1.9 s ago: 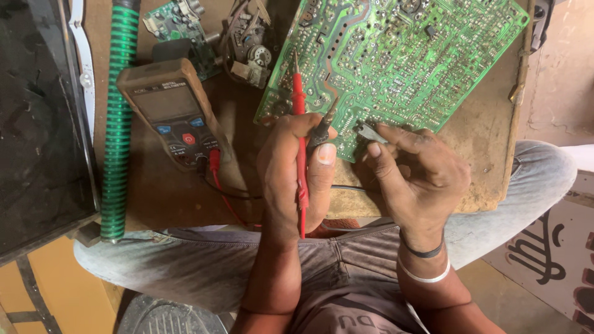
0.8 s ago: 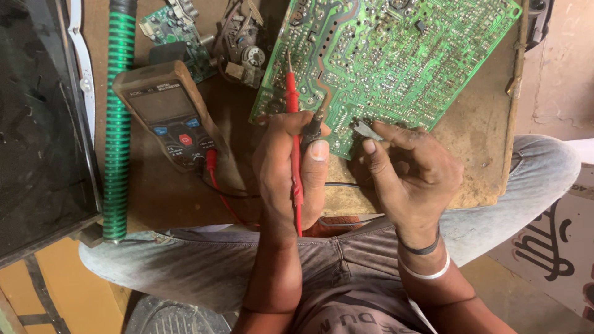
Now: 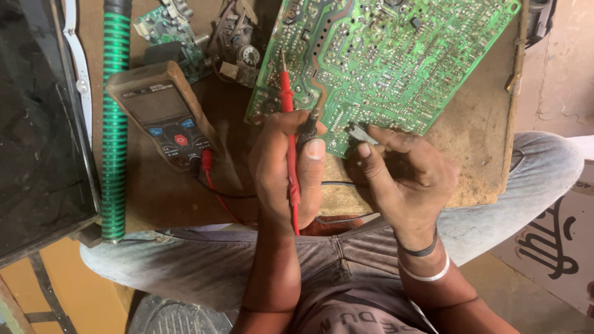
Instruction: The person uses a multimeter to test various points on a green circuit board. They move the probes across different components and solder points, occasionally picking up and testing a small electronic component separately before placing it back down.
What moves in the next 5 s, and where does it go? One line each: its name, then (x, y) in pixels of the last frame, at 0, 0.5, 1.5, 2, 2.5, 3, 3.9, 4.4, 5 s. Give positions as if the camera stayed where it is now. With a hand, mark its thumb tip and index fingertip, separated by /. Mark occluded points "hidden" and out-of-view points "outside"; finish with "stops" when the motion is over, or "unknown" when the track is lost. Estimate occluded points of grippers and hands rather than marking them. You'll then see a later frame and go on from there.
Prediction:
small flat metal blade: (363, 135) (363, 137) (353, 139) (356, 138) (351, 140) (354, 140) (355, 137) (359, 123) (345, 122)
right hand: (368, 142)/(380, 130) (366, 145)/(377, 133) (357, 148)/(370, 137) (360, 147)/(375, 136) (355, 150)/(368, 137) (357, 149)/(370, 138) (359, 148)/(373, 136) (381, 128)/(383, 115) (358, 126)/(362, 106)

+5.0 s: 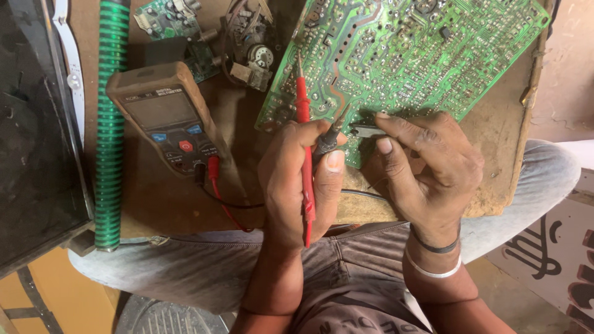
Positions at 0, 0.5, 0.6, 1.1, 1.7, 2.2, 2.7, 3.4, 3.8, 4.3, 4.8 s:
small flat metal blade: (368, 131) (372, 129) (367, 132) (370, 132) (370, 132) (372, 130) (373, 130) (375, 131) (375, 134) (381, 131) (380, 137)
right hand: (381, 136)/(388, 116) (385, 136)/(391, 117) (383, 134)/(387, 114) (385, 135)/(391, 119) (383, 136)/(390, 121) (382, 136)/(391, 117) (382, 137)/(389, 121) (387, 137)/(394, 119) (388, 140)/(396, 124) (394, 139)/(402, 125) (396, 145)/(402, 131)

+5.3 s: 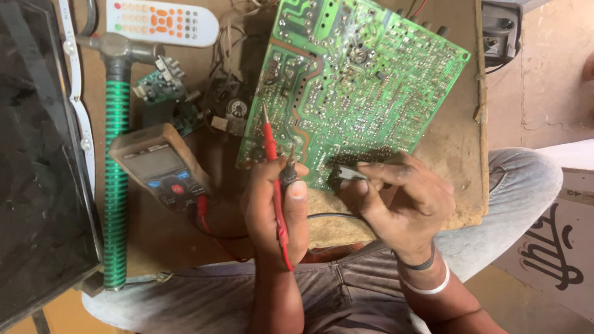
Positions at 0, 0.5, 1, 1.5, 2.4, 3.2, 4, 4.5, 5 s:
red multimeter probe: (274, 167) (275, 165) (277, 163) (284, 170) (282, 176) (292, 184) (288, 189) stops
black multimeter probe: (289, 175) (289, 173) (291, 172) (299, 173) (297, 177) (315, 189) (317, 191) (312, 189) (311, 194)
small flat metal blade: (351, 173) (333, 187) (416, 194) (461, 159) hidden hidden hidden hidden hidden
left hand: (299, 183)/(293, 162) (299, 183)/(293, 162) (301, 180)/(301, 166) (308, 182)/(303, 167) (307, 185)/(304, 169) (328, 193)/(317, 169) (333, 190)/(321, 164) (328, 190)/(316, 162) (332, 201)/(316, 156)
right hand: (362, 178)/(366, 165) (348, 193)/(348, 179) (441, 194)/(432, 188) (481, 161)/(477, 153) (463, 185)/(447, 168) (432, 247)/(406, 247) (379, 237)/(356, 234) (379, 204)/(372, 183) (322, 203)/(310, 176)

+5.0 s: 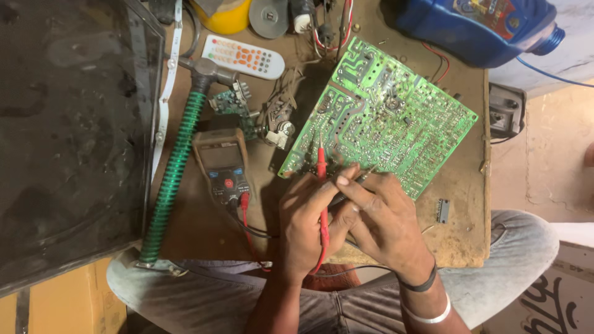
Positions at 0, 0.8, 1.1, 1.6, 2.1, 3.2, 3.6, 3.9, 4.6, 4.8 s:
red multimeter probe: (323, 186) (320, 175) (320, 170) (323, 165) (317, 164) (360, 169) (361, 170) (361, 169) (347, 175) (351, 172)
black multimeter probe: (342, 195) (448, 191) (450, 199) (426, 172) (414, 170) (410, 168) (409, 169) (407, 170) (407, 176) (402, 176)
left hand: (359, 202)/(352, 163) (330, 209)/(298, 148) (325, 193)/(313, 175) (332, 181)/(318, 162) (318, 182)/(314, 149) (360, 191)/(368, 157) (360, 192)/(369, 156) (362, 192)/(369, 157) (351, 196)/(353, 157) (356, 193)/(357, 154)
right hand: (346, 209)/(344, 179) (426, 189)/(476, 152) (453, 199)/(441, 159) (416, 188)/(427, 159) (419, 184)/(416, 155) (417, 186)/(414, 157) (418, 188)/(414, 159) (414, 188)/(412, 159) (420, 195)/(418, 176) (408, 193)/(409, 171)

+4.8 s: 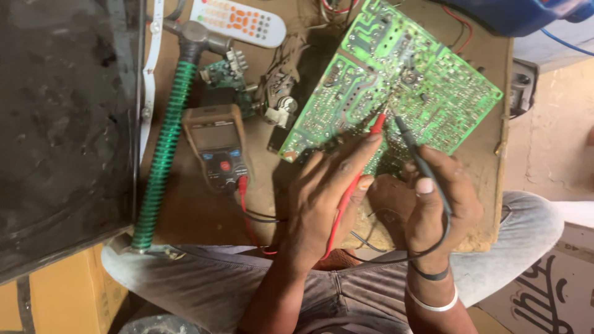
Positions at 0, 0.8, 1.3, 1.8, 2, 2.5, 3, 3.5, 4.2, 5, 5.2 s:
red multimeter probe: (364, 156) (349, 150) (354, 150) (356, 147) (355, 146) (350, 146) (354, 146) (355, 147) (342, 150) stops
black multimeter probe: (419, 159) (412, 154) (407, 154) (407, 151) (406, 151) (407, 151) (406, 151) (406, 151) (406, 153) (398, 154) (398, 154)
left hand: (367, 178)/(373, 136) (352, 172)/(344, 130) (357, 170)/(350, 129) (356, 168)/(351, 129) (357, 167)/(350, 128) (352, 166)/(345, 129) (355, 167)/(351, 130) (354, 167)/(353, 130) (345, 169)/(339, 134) stops
right hand: (425, 179)/(426, 154) (416, 173)/(419, 145) (408, 173)/(412, 146) (408, 172)/(413, 146) (408, 170)/(411, 146) (410, 171)/(413, 145) (409, 171)/(413, 145) (406, 173)/(412, 145) (411, 176)/(415, 148) (404, 178)/(407, 151) (404, 178)/(406, 152)

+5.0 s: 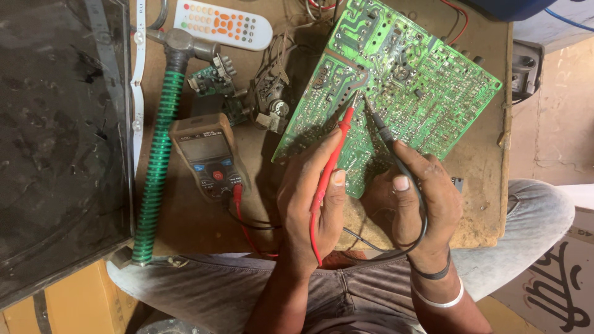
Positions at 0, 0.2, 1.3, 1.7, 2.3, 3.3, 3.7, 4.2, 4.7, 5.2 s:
black multimeter probe: (394, 151) (393, 151) (391, 152) (388, 151) (405, 160) (392, 156) (390, 156) (392, 156) (403, 161) (402, 190)
right hand: (400, 175)/(402, 147) (400, 175)/(402, 148) (397, 174)/(400, 147) (393, 174)/(396, 147) (414, 176)/(416, 153) (400, 176)/(401, 151) (400, 177)/(402, 153) (402, 174)/(403, 151) (405, 175)/(413, 158) (391, 184)/(400, 177)

